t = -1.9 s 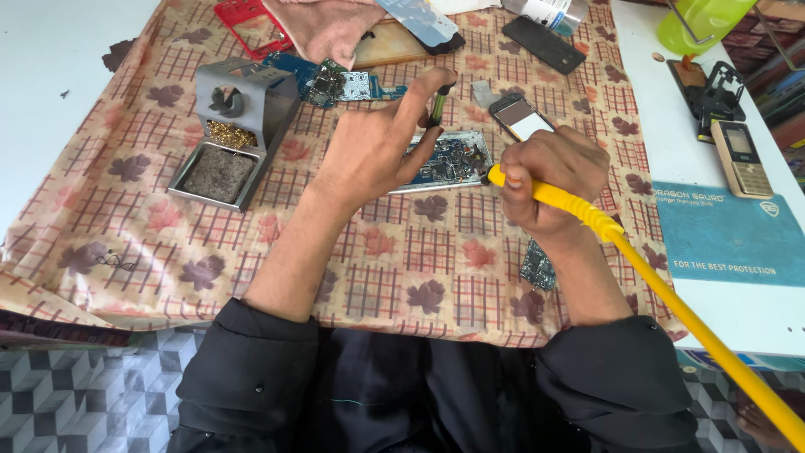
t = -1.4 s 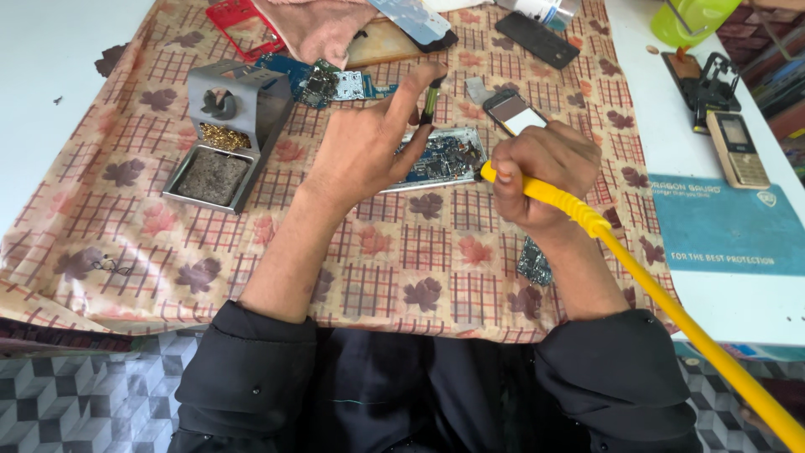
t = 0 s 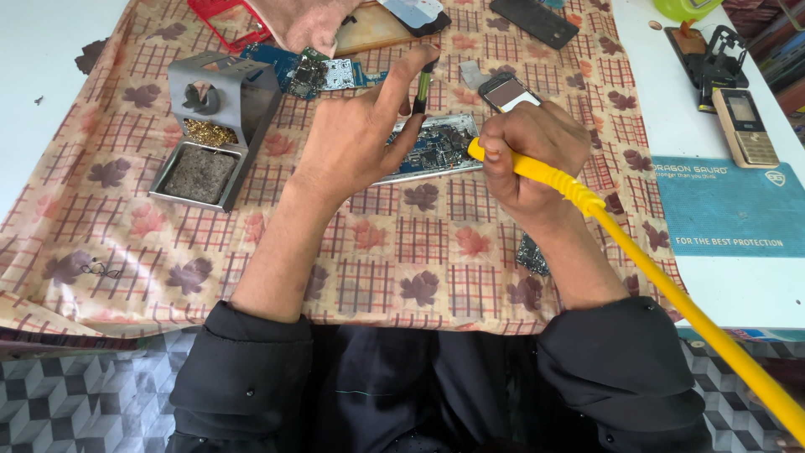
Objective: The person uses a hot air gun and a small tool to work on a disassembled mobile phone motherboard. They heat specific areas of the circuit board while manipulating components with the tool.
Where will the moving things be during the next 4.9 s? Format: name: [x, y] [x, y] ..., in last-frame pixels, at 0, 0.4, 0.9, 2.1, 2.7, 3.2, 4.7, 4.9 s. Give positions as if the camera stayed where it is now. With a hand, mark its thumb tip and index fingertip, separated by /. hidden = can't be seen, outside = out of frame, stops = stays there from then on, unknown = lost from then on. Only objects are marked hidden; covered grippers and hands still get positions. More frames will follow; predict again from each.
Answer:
yellow soldering iron: [535, 170] [528, 169] [525, 171] [524, 176] stops
left hand: [414, 117]/[424, 44] [417, 114]/[425, 41] [416, 113]/[425, 47] [415, 112]/[424, 40] [414, 110]/[425, 41] [417, 107]/[422, 44] [424, 89]/[417, 54] [421, 85]/[416, 53]
right hand: [484, 141]/[495, 143] [475, 143]/[489, 141] [473, 141]/[486, 142] [475, 149]/[486, 146] [475, 148]/[486, 145] [466, 152]/[476, 149] stops

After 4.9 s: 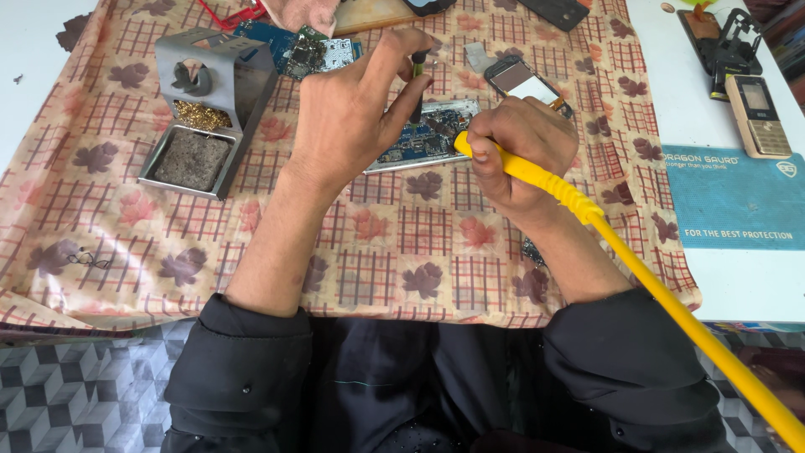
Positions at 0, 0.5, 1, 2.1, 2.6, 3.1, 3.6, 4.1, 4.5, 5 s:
yellow soldering iron: [525, 171] [524, 170] [524, 171] [525, 173] [520, 172] [510, 173] stops
black tweezers with green band: [418, 78] [393, 66] stops
left hand: [424, 72]/[419, 37] [395, 62]/[400, 25] [389, 60]/[396, 24] [398, 62]/[398, 25] [396, 61]/[396, 25] [391, 63]/[396, 21] [392, 63]/[397, 24] [396, 60]/[396, 22] [393, 64]/[396, 21] [399, 60]/[399, 23]
right hand: [473, 144]/[481, 139] [473, 143]/[482, 138] [471, 145]/[480, 139] [474, 144]/[480, 138] [458, 150]/[471, 140] [443, 152]/[459, 138] [446, 151]/[459, 138] [449, 149]/[458, 139] [452, 139]/[457, 139] [454, 140]/[457, 141]

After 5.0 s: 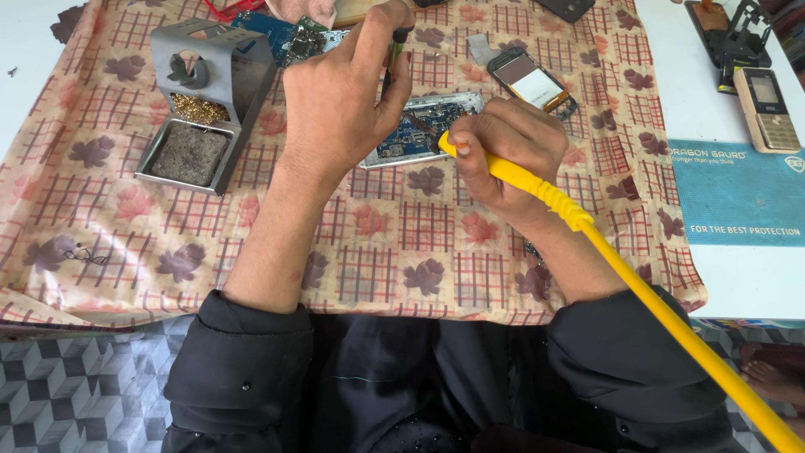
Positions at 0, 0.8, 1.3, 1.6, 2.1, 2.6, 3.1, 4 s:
yellow soldering iron: [509, 172] [511, 172] [510, 172] [510, 173] [510, 173] [510, 174] [509, 174] [519, 157]
black tweezers with green band: [392, 58] [394, 58] [395, 59] [395, 58] [395, 58] [396, 58] [397, 59] [396, 82]
left hand: [399, 53]/[400, 14] [394, 55]/[400, 13] [399, 53]/[399, 15] [399, 54]/[400, 14] [399, 54]/[400, 13] [400, 54]/[401, 13] [396, 56]/[398, 21] [404, 87]/[391, 36]

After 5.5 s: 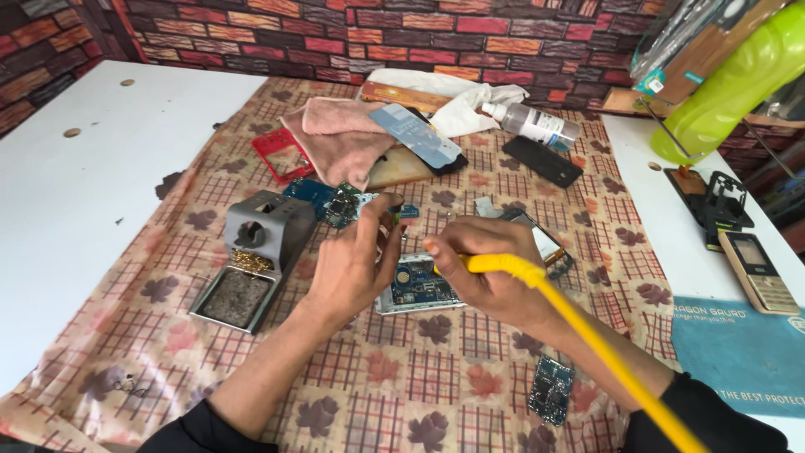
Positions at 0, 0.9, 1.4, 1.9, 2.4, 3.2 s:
yellow soldering iron: [485, 263] [501, 264] [504, 270] [502, 278] [503, 281] [501, 287]
left hand: [397, 234]/[388, 195] [403, 233]/[401, 198] [403, 237]/[402, 201] [404, 236]/[403, 202] [406, 236]/[404, 204] [400, 233]/[392, 202]
right hand: [427, 247]/[439, 249] [454, 232]/[459, 253] [458, 238]/[458, 258] [452, 244]/[467, 270] [454, 245]/[465, 260] [450, 248]/[458, 264]

